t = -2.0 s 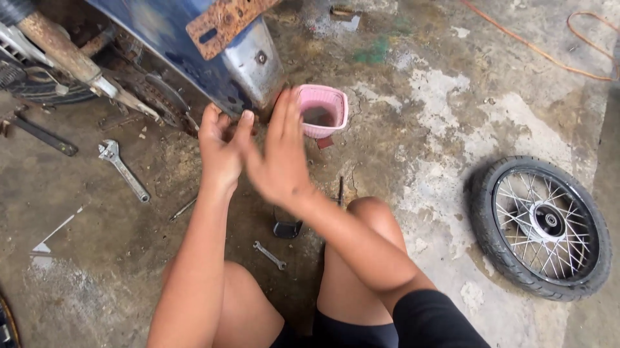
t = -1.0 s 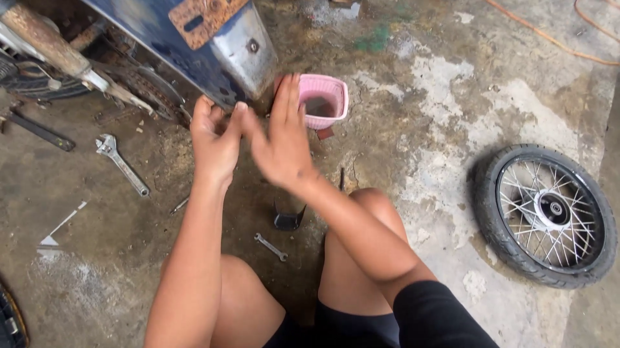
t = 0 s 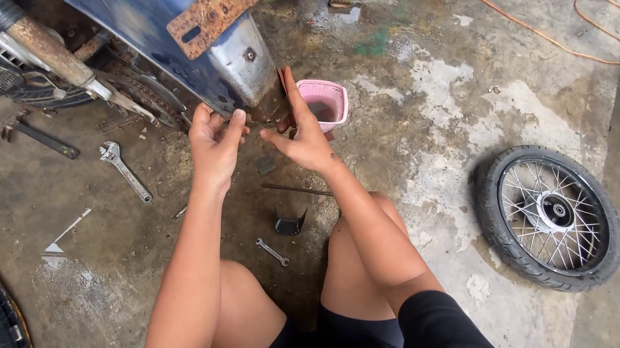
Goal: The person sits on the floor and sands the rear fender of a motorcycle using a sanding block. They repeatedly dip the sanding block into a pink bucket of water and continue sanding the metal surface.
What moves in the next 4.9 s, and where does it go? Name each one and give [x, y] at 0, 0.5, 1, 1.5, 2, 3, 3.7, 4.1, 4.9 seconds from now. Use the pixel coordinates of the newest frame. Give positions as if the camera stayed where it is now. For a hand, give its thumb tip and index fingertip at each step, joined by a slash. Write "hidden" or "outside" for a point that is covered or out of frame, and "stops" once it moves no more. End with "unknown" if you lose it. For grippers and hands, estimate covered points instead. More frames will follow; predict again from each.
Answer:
reddish-brown sanding block: [285, 92] [285, 91] [267, 109] [270, 112] [279, 92] [268, 97] [274, 93] [260, 125] [265, 115]
right hand: [262, 133]/[286, 67] [265, 143]/[287, 76] [244, 164]/[280, 94] [254, 157]/[282, 86] [256, 146]/[286, 78] [254, 154]/[275, 82] [258, 148]/[280, 77] [255, 166]/[274, 94] [259, 162]/[278, 90]

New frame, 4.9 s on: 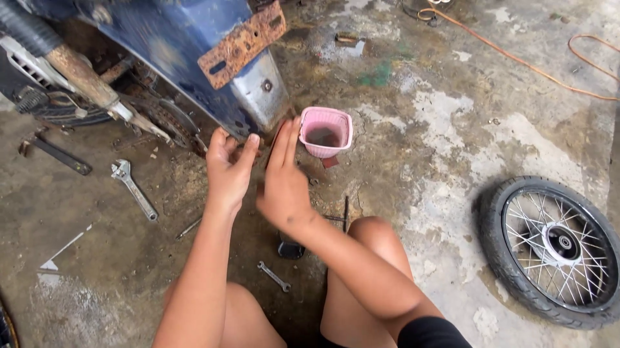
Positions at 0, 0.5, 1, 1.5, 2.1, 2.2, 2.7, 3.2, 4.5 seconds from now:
reddish-brown sanding block: [277, 137] [291, 115] [276, 133] [274, 135] [278, 130] [271, 141] [276, 135] [290, 110] [283, 134]
right hand: [270, 181]/[291, 115] [270, 166]/[299, 101] [265, 176]/[289, 112] [269, 179]/[288, 115] [260, 178]/[288, 114] [256, 186]/[283, 123] [277, 179]/[292, 111] [283, 153]/[300, 90] [278, 164]/[297, 102]

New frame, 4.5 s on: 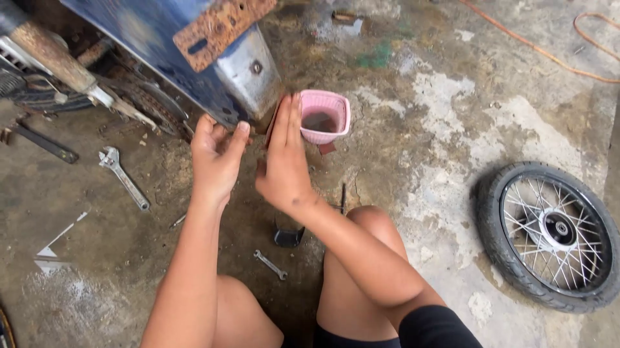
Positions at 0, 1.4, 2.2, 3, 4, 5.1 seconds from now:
reddish-brown sanding block: [274, 119] [282, 94] [281, 100] [273, 118] [285, 94] [278, 96]
left hand: [240, 122]/[231, 112] [239, 122]/[230, 113] [181, 111]/[214, 108] [238, 117]/[229, 107] [233, 122]/[224, 115] [231, 123]/[223, 117]
right hand: [269, 151]/[289, 84] [279, 135]/[288, 73] [277, 140]/[291, 76] [270, 152]/[284, 86] [284, 140]/[292, 74] [283, 148]/[292, 80]

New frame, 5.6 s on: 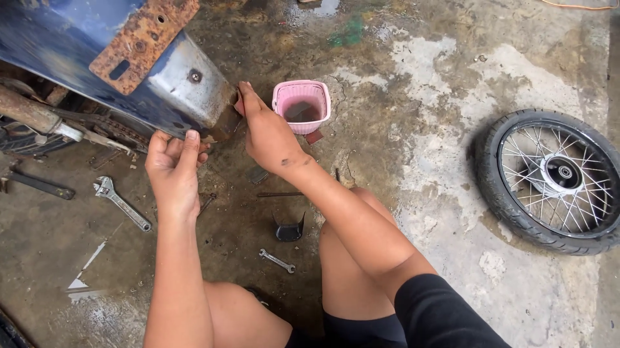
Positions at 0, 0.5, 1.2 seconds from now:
reddish-brown sanding block: [239, 104] [229, 112] [267, 79]
right hand: [255, 130]/[245, 85] [252, 129]/[240, 88] [269, 90]/[270, 76]

